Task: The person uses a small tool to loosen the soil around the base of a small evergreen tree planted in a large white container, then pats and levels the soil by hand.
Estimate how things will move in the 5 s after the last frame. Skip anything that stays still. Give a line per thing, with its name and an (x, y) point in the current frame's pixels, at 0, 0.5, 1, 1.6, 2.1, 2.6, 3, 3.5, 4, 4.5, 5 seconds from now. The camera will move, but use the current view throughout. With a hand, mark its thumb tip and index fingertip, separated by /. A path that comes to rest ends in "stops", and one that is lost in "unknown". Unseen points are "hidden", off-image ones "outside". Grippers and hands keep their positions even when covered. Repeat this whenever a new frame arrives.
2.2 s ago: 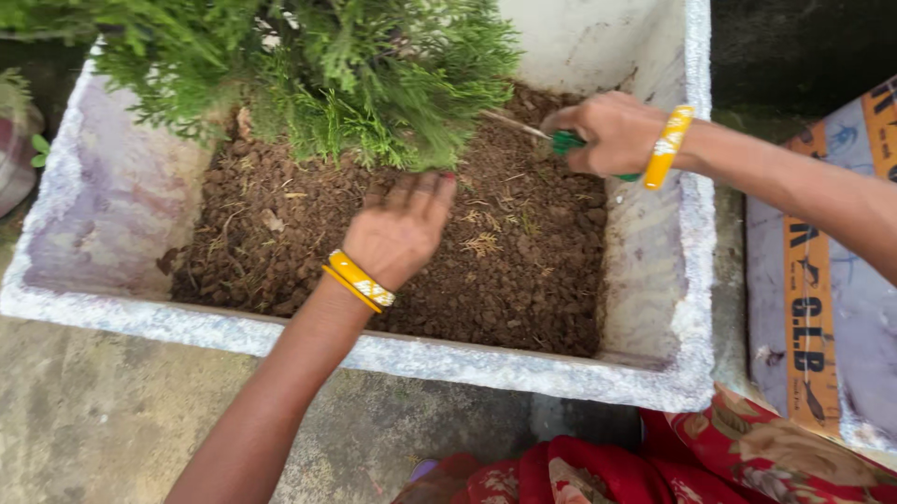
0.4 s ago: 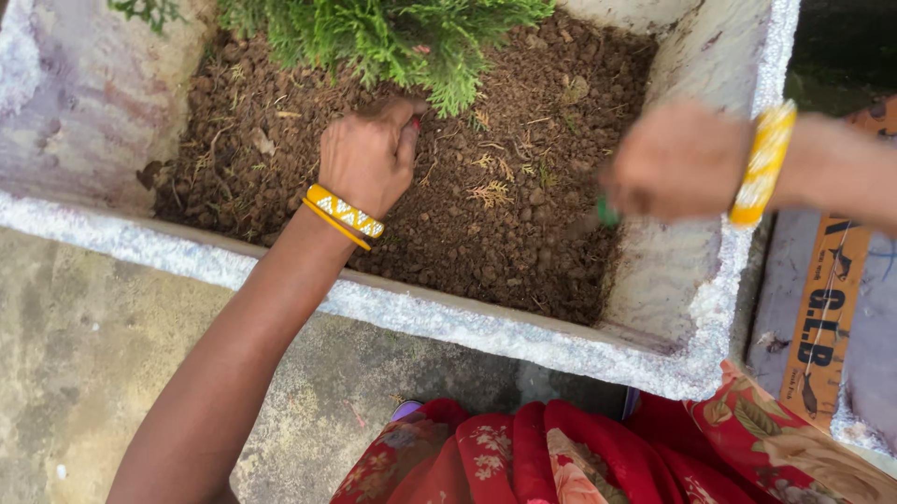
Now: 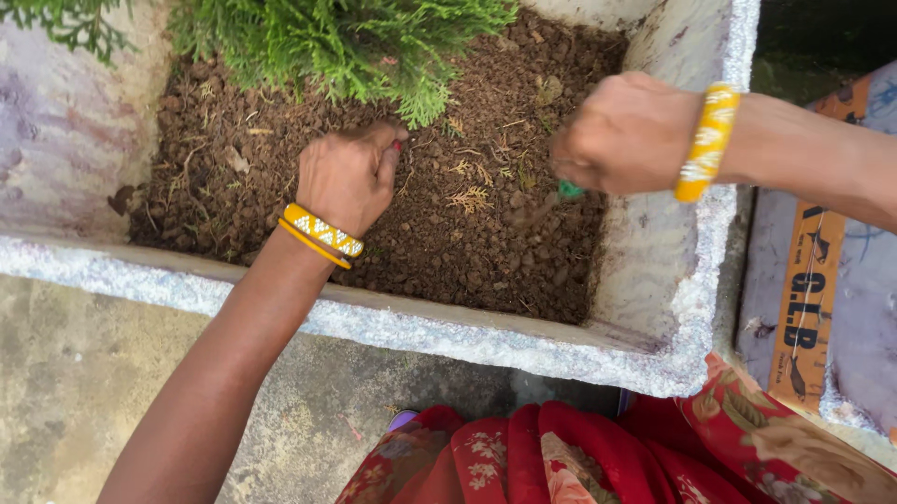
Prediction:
green-handled metal digging tool: (568, 189) (590, 256) (591, 223) (593, 182) hidden hidden hidden hidden (580, 236) (573, 192) hidden
right hand: (588, 182)/(593, 189) (589, 217)/(598, 216) (595, 163)/(602, 166) (611, 157)/(610, 151) (609, 198)/(615, 186) (622, 162)/(639, 159) (617, 183)/(629, 176) (604, 179)/(615, 174) (604, 213)/(618, 206) (590, 165)/(623, 160) (609, 151)/(633, 148)

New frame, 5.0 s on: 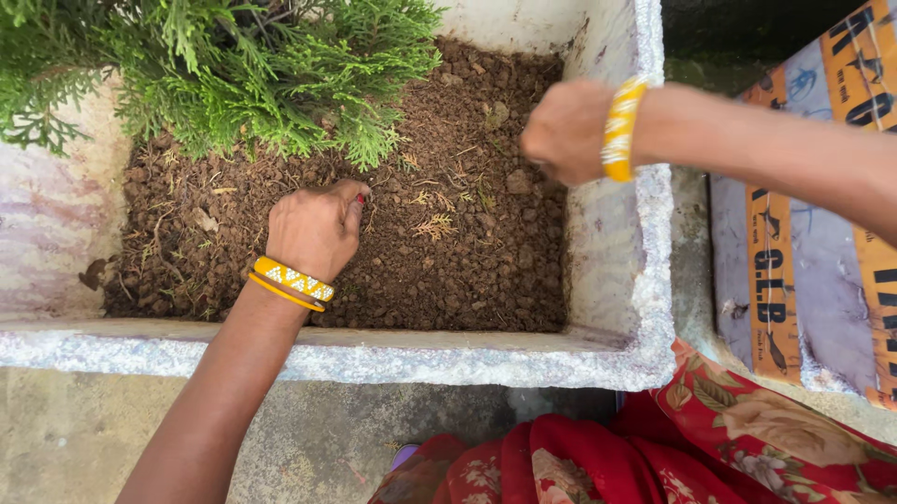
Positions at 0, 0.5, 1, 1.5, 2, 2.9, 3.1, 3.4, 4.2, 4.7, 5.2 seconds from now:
green-handled metal digging tool: hidden hidden hidden (515, 98) (518, 71) (501, 65) (498, 63) (493, 62) (501, 73) (502, 58) (481, 66)
left hand: (356, 202)/(364, 191) (351, 204)/(359, 192) (349, 199)/(357, 184) (344, 199)/(353, 184) (344, 202)/(354, 188) (351, 203)/(357, 193) (350, 202)/(359, 192) (351, 206)/(358, 194) (358, 202)/(359, 197) (340, 189)/(343, 170) (369, 189)/(361, 194)
right hand: (558, 169)/(577, 163) (553, 155)/(568, 154) (531, 125)/(543, 131) (537, 84)/(546, 92) (541, 65)/(546, 71) (510, 62)/(516, 68) (528, 55)/(544, 56) (520, 51)/(531, 55) (522, 54)/(526, 62) (521, 55)/(524, 50) (523, 68)/(523, 73)

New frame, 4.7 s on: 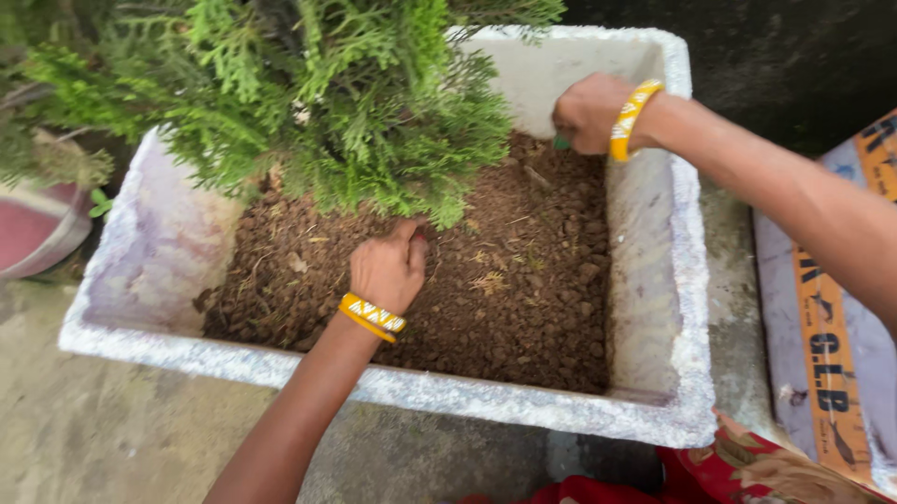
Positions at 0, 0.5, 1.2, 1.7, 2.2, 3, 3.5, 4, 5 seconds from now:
green-handled metal digging tool: (559, 143) (543, 149) (571, 189) (584, 196) (582, 227) hidden hidden hidden hidden
left hand: (418, 239)/(422, 224) (441, 241)/(433, 244) (524, 306)/(528, 299) (476, 254)/(485, 226) (474, 254)/(486, 232) (462, 241)/(427, 200) stops
right hand: (576, 141)/(579, 137) (579, 153)/(578, 156) (591, 176)/(588, 177) (610, 184)/(610, 191) (603, 211)/(615, 217) (613, 323)/(615, 322) (641, 292)/(647, 291) (614, 312)/(617, 307) (573, 317)/(583, 322)

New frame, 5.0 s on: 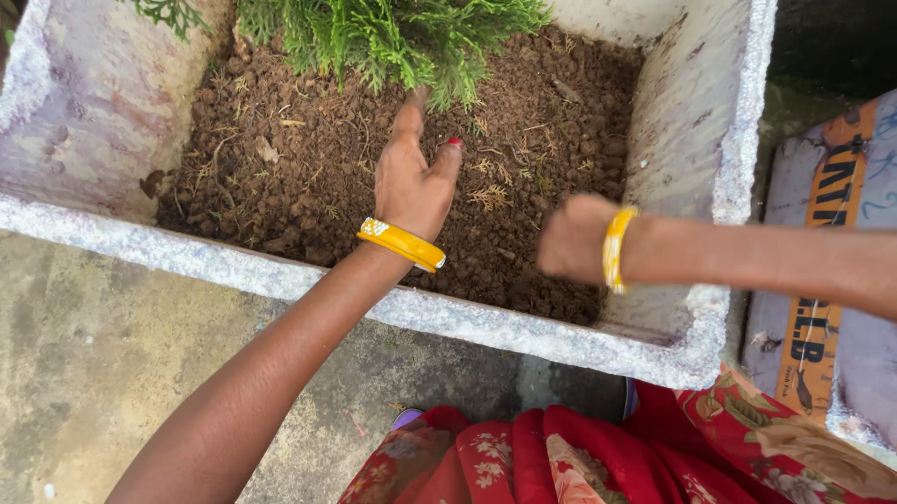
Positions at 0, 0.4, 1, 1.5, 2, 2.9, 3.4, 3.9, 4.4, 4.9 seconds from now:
green-handled metal digging tool: hidden (506, 267) (506, 200) (474, 207) (457, 246) (393, 255) (377, 258) (371, 258) (367, 257) (341, 210)
left hand: (454, 144)/(417, 82) (427, 114)/(401, 74) (403, 109)/(391, 66) (311, 95)/(277, 40) (272, 86)/(236, 47) (264, 84)/(226, 45) (212, 108)/(139, 62) (171, 102)/(118, 74) (174, 104)/(114, 75) (184, 108)/(125, 77)
right hand: (566, 247)/(576, 254) (556, 252)/(562, 251) (555, 220)/(533, 217) (507, 221)/(509, 212) (475, 255)/(486, 242) (412, 261)/(431, 254) (395, 259)/(414, 260) (382, 257)/(398, 256) (380, 264)/(396, 267) (353, 230)/(373, 242)

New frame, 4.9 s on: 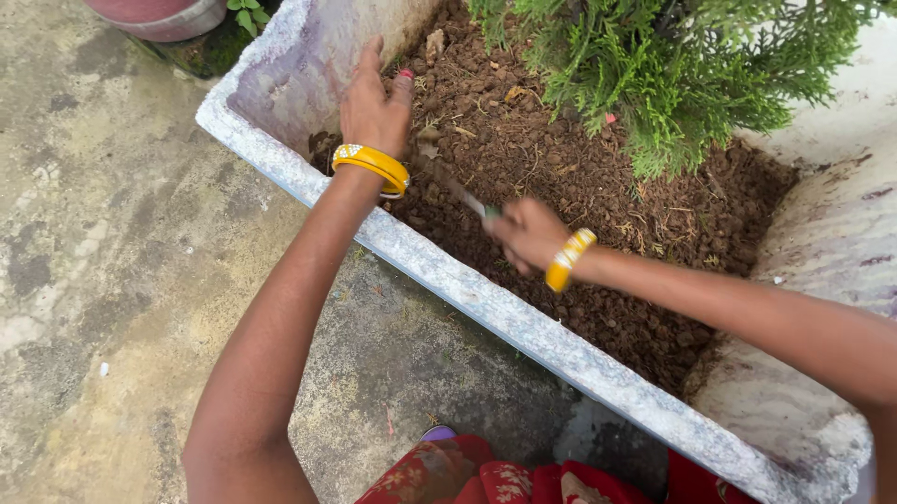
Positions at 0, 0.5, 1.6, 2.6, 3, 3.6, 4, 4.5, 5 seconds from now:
green-handled metal digging tool: (481, 210) (471, 183) (463, 203) (447, 167) (451, 164) (454, 159) (477, 143) (465, 151) (483, 170)
left hand: (404, 75)/(371, 32) (405, 78)/(371, 34) (403, 63)/(379, 29) (391, 57)/(366, 27) (390, 57)/(363, 28) (396, 58)/(370, 31) (401, 62)/(380, 33) (404, 72)/(383, 38) (410, 69)/(388, 35)
right hand: (484, 232)/(496, 249) (473, 210)/(485, 227) (492, 221)/(489, 213) (481, 178)/(458, 148) (479, 174)/(455, 145) (483, 168)/(468, 147) (508, 150)/(492, 124) (512, 163)/(494, 136) (517, 174)/(496, 150)

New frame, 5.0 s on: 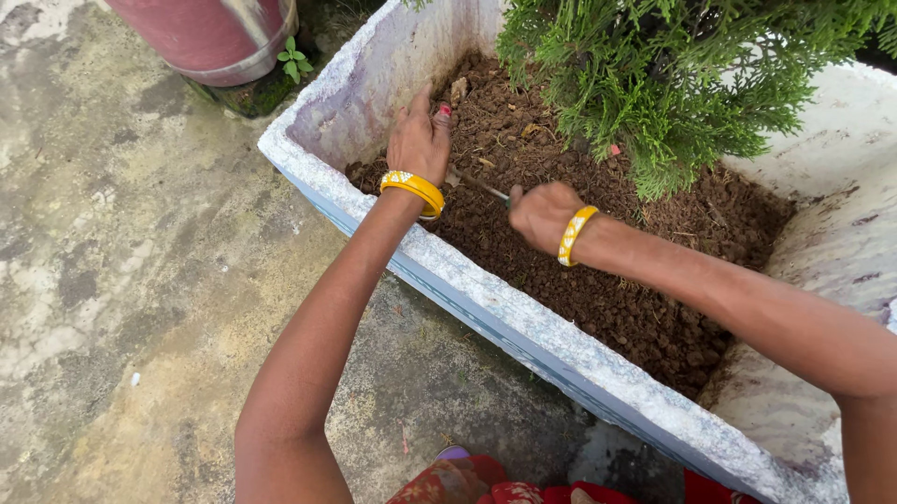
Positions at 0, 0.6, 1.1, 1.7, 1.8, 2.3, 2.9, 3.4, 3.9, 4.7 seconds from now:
green-handled metal digging tool: (503, 197) (505, 221) (491, 225) (523, 159) (519, 153) (533, 159) (518, 181) (505, 192) (538, 146) (534, 143)
left hand: (442, 109)/(425, 81) (448, 109)/(428, 81) (449, 111)/(430, 82) (445, 115)/(426, 82) (444, 116)/(425, 83) (453, 120)/(429, 86) (456, 130)/(436, 92) stops
right hand: (534, 201)/(515, 180) (544, 219)/(521, 201) (538, 231)/(516, 211) (552, 170)/(533, 145) (552, 168)/(536, 145) (566, 172)/(552, 152) (569, 196)/(544, 167) (556, 200)/(526, 178) (569, 173)/(546, 141) (579, 168)/(557, 143)

